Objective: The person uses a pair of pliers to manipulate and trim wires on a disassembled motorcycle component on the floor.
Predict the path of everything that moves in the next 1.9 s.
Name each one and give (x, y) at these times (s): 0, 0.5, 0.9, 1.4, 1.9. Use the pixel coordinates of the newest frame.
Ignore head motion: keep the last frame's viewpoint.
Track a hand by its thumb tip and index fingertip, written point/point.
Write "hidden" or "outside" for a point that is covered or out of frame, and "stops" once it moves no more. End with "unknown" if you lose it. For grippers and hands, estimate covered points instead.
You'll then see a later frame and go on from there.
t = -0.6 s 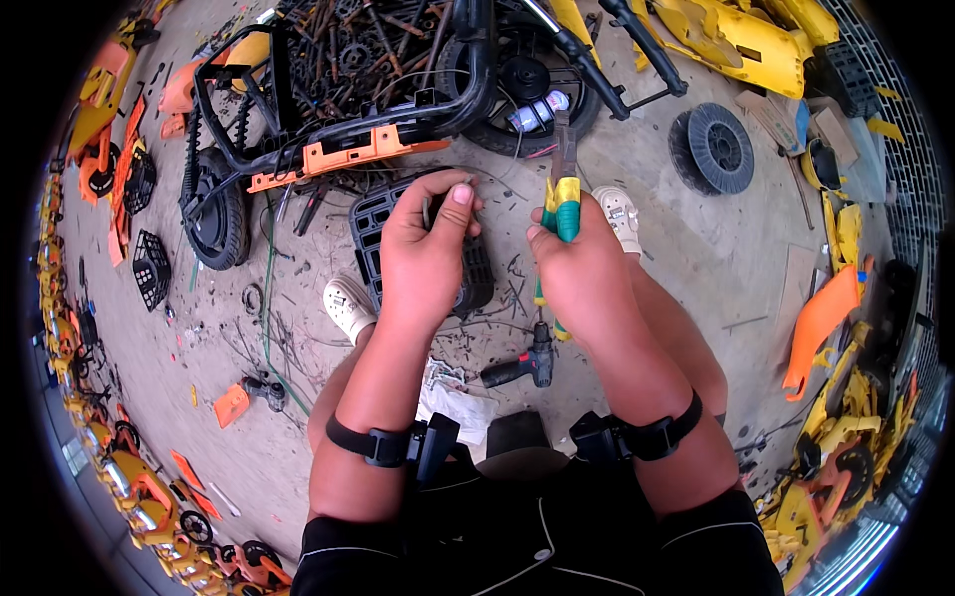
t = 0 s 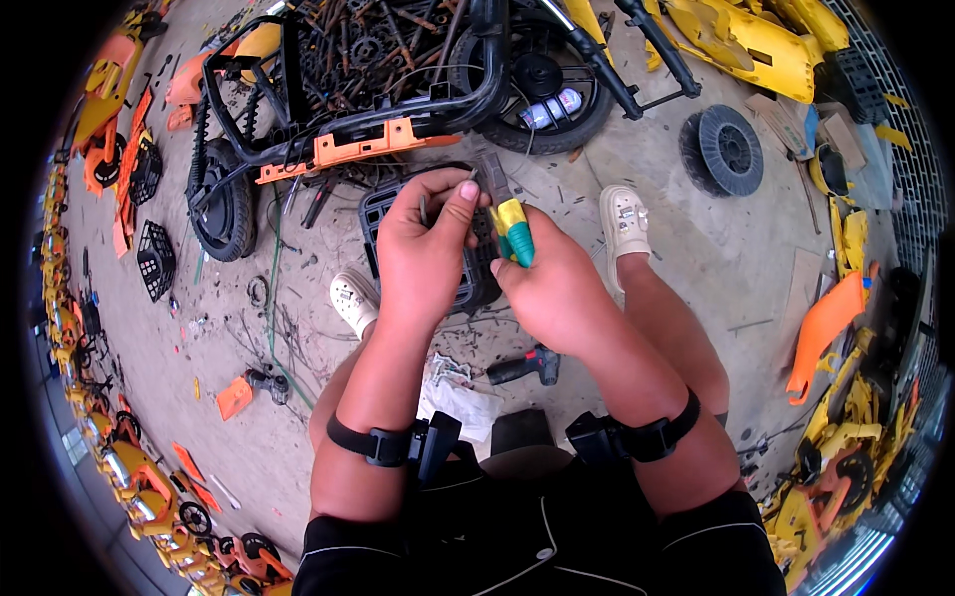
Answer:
pliers with yellow and green handles: (509, 213) (489, 231) (486, 234) (480, 237) (549, 265)
left hand: (471, 186)/(472, 183) (448, 207)/(442, 203) (434, 214)/(428, 206) (389, 229)/(385, 225) (361, 239)/(361, 231)
right hand: (502, 264)/(511, 216) (494, 275)/(501, 219) (470, 283)/(480, 229) (452, 269)/(478, 238) (525, 298)/(527, 265)

